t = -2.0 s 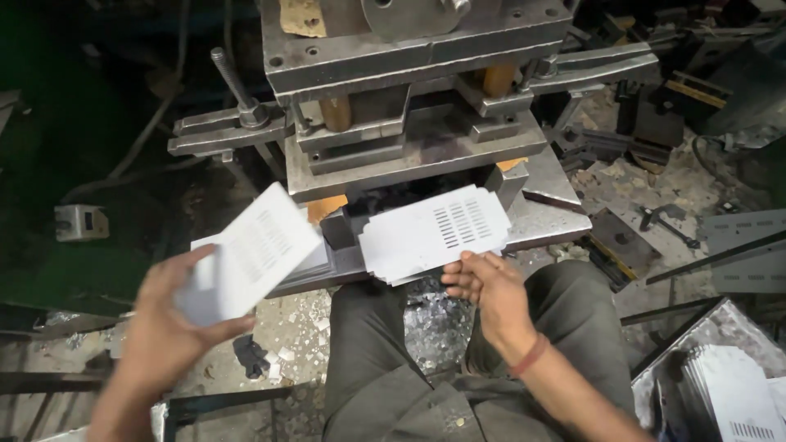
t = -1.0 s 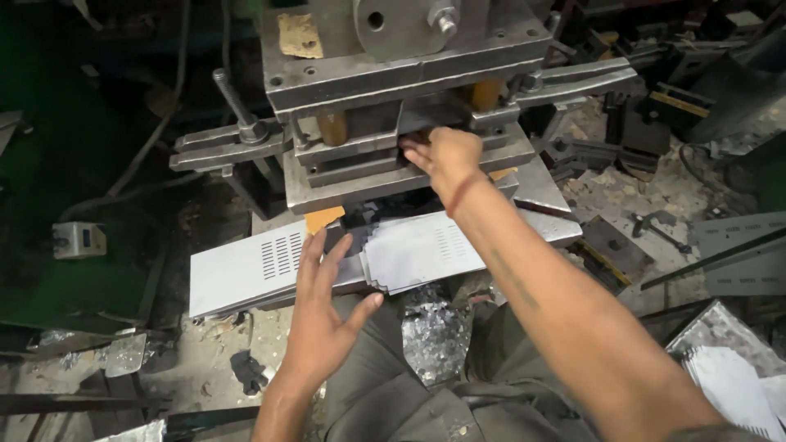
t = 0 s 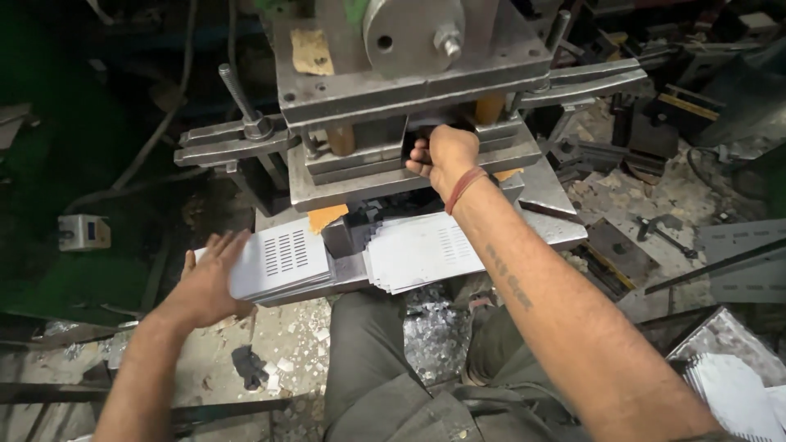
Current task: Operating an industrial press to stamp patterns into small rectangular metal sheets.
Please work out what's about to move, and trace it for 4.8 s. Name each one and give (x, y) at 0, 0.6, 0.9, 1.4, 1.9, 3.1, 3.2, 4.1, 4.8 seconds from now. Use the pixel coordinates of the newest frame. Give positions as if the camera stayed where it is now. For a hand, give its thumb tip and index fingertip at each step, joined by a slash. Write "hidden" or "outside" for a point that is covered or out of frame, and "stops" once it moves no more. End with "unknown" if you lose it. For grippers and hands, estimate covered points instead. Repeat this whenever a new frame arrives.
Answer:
slotted metal sheet: (424, 124) (419, 168) (429, 252) (429, 252) (429, 252) (429, 252) (429, 252) hidden hidden
slotted metal sheet: (264, 260) (236, 274) (276, 269) (424, 207) (431, 117) (423, 126) (425, 122) (425, 253) (425, 253)
slotted metal sheet: hidden (251, 264) (251, 264) (251, 264) (251, 264) (264, 255) (258, 256) (416, 237) (427, 115)
left hand: (257, 314)/(247, 238) (216, 338)/(196, 259) (273, 343)/(246, 269) (405, 282)/(368, 199) (374, 316)/(351, 257) (232, 313)/(236, 224) (235, 319)/(225, 232) (423, 318)/(370, 217) (360, 320)/(332, 259)
right hand: (441, 135)/(427, 138) (457, 183)/(443, 183) (466, 269)/(456, 281) (451, 212)/(452, 231) (442, 141)/(429, 132) (441, 136)/(424, 133) (443, 135)/(425, 132) (435, 268)/(428, 270) (438, 136)/(425, 135)

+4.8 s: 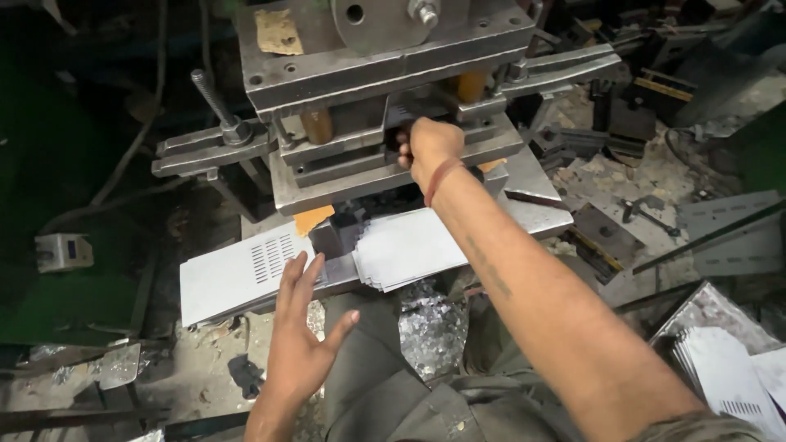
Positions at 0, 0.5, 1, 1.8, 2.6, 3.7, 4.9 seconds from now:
slotted metal sheet: (409, 108) (412, 110) (406, 119) (421, 247) (421, 247) (421, 247) hidden
slotted metal sheet: (243, 270) (243, 270) (258, 264) (251, 307) (416, 150) (408, 121) (414, 246)
slotted metal sheet: hidden hidden hidden (225, 270) (225, 270) (225, 270) (398, 244)
left hand: (354, 318)/(322, 258) (327, 323)/(305, 267) (245, 321)/(236, 240) (263, 380)/(213, 301) (369, 304)/(329, 242) (252, 322)/(230, 234) (391, 315)/(359, 232)
right hand: (421, 129)/(409, 129) (419, 132)/(407, 131) (424, 128)/(406, 134) (453, 270)/(443, 270) (448, 159)/(437, 167) (425, 127)/(404, 138) (418, 282)/(406, 287)

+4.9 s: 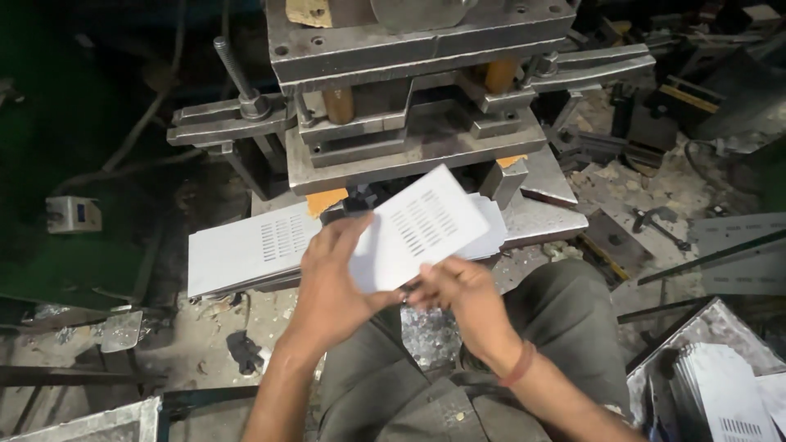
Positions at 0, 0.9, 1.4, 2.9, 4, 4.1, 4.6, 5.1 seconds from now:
slotted metal sheet: (415, 231) (433, 92) (433, 96) (428, 235) stops
slotted metal sheet: (250, 252) (250, 252) (250, 252) (306, 253) (435, 98) (437, 96) (435, 93) (424, 96)
left hand: (397, 303)/(371, 217) (351, 320)/(338, 268) (281, 269)/(272, 228) (298, 331)/(273, 244) (355, 321)/(339, 272) (349, 324)/(335, 276) (341, 336)/(325, 291) (300, 289)/(284, 242)
right hand: (427, 271)/(415, 276) (445, 121)/(435, 114) (442, 120)/(427, 124) (391, 314)/(379, 296) (446, 117)/(435, 110) (450, 120)/(436, 111) (442, 115)/(427, 110) (437, 117)/(421, 116)

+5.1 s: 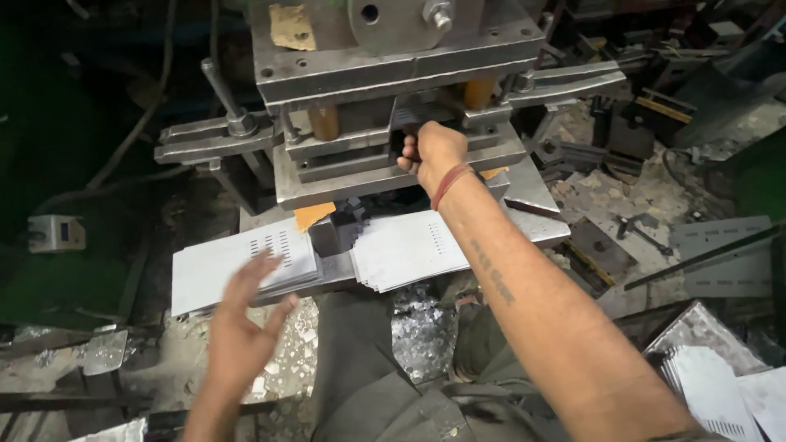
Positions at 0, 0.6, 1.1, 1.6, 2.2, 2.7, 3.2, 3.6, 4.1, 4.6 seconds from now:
slotted metal sheet: (415, 113) (415, 117) (431, 235) (416, 250) (416, 250) (416, 250) (416, 250) (416, 250) hidden hidden
slotted metal sheet: (238, 264) (247, 262) (246, 275) (405, 221) (421, 112) (424, 112) (409, 126) (405, 146) (413, 255) (413, 255)
slotted metal sheet: hidden hidden (245, 268) (245, 268) (245, 268) (245, 268) (261, 260) (219, 275) (367, 259) (422, 156)
left hand: (297, 305)/(281, 258) (208, 321)/(214, 229) (248, 350)/(205, 269) (404, 294)/(356, 201) (358, 324)/(328, 264) (338, 322)/(314, 262) (247, 315)/(240, 235) (207, 340)/(176, 259) (364, 329)/(329, 248) (366, 286)/(326, 221)
right hand: (428, 133)/(412, 132) (431, 137)/(416, 127) (461, 258)/(449, 259) (427, 227)/(424, 248) (430, 134)/(414, 130) (427, 136)/(414, 133) (431, 131)/(415, 136) (432, 147)/(417, 145) (441, 287)/(432, 282) (452, 170)/(447, 171)

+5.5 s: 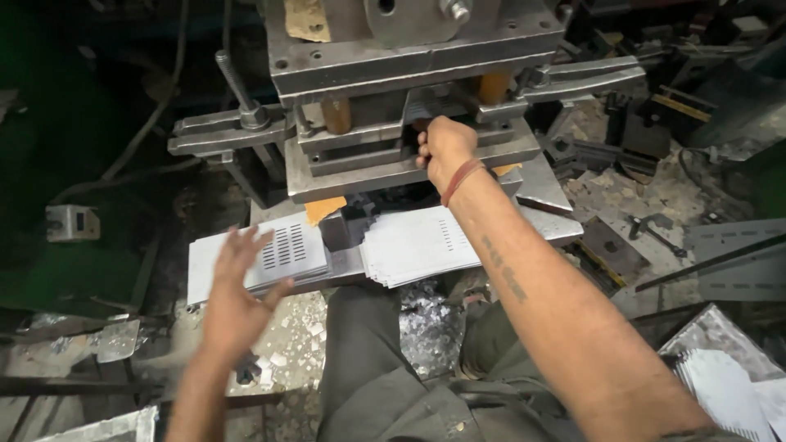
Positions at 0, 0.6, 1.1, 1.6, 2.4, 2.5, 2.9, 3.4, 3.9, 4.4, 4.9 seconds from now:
slotted metal sheet: (426, 106) (423, 116) (429, 199) (424, 244) (424, 244) (424, 244) (424, 244) (424, 244) (424, 244) (424, 244) hidden
slotted metal sheet: (260, 255) (248, 251) (244, 286) (410, 239) (422, 108) (423, 107) (424, 110) (428, 112) (427, 104) (421, 104) (439, 237)
left hand: (293, 288)/(274, 233) (232, 302)/(221, 224) (253, 357)/(203, 283) (399, 299)/(367, 217) (366, 313)/(332, 251) (370, 314)/(341, 252) (366, 319)/(347, 260) (352, 320)/(335, 266) (255, 306)/(248, 226) (251, 301)/(244, 229) (233, 319)/(223, 231)
right hand: (439, 128)/(426, 131) (445, 122)/(424, 132) (462, 231)/(449, 221) (428, 281)/(417, 280) (445, 132)/(434, 123) (442, 133)/(430, 126) (431, 136)/(418, 131) (447, 127)/(433, 121) (442, 116)/(427, 121) (443, 116)/(428, 115) (476, 260)/(463, 259)

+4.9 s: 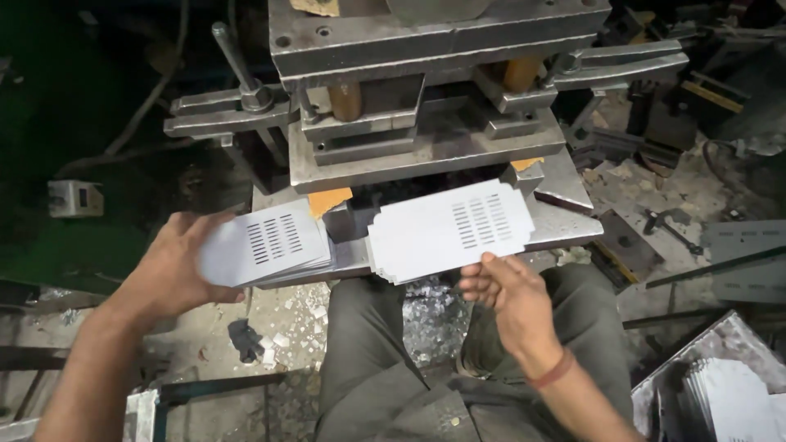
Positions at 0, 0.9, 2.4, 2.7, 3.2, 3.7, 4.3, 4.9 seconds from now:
slotted metal sheet: (450, 230) (428, 235) (428, 235) (428, 235) (428, 235) hidden hidden hidden
slotted metal sheet: (260, 246) (416, 230) (463, 65) (432, 92) (418, 127) (466, 214) stops
slotted metal sheet: hidden (249, 235) (249, 235) (249, 235) (213, 234) (389, 235) (458, 93) (453, 79)
left hand: (234, 305)/(225, 214) (382, 319)/(316, 253) (361, 322)/(347, 273) (270, 286)/(253, 201) (205, 307)/(182, 211) (383, 318)/(336, 217) (370, 306)/(330, 233) (371, 334)/(345, 270)
right hand: (488, 258)/(474, 255) (446, 261)/(430, 253) (453, 117)/(443, 110) (452, 119)/(435, 116) (469, 175)/(452, 175) (419, 296)/(412, 291) (461, 121)/(453, 121) (459, 111)/(444, 105)

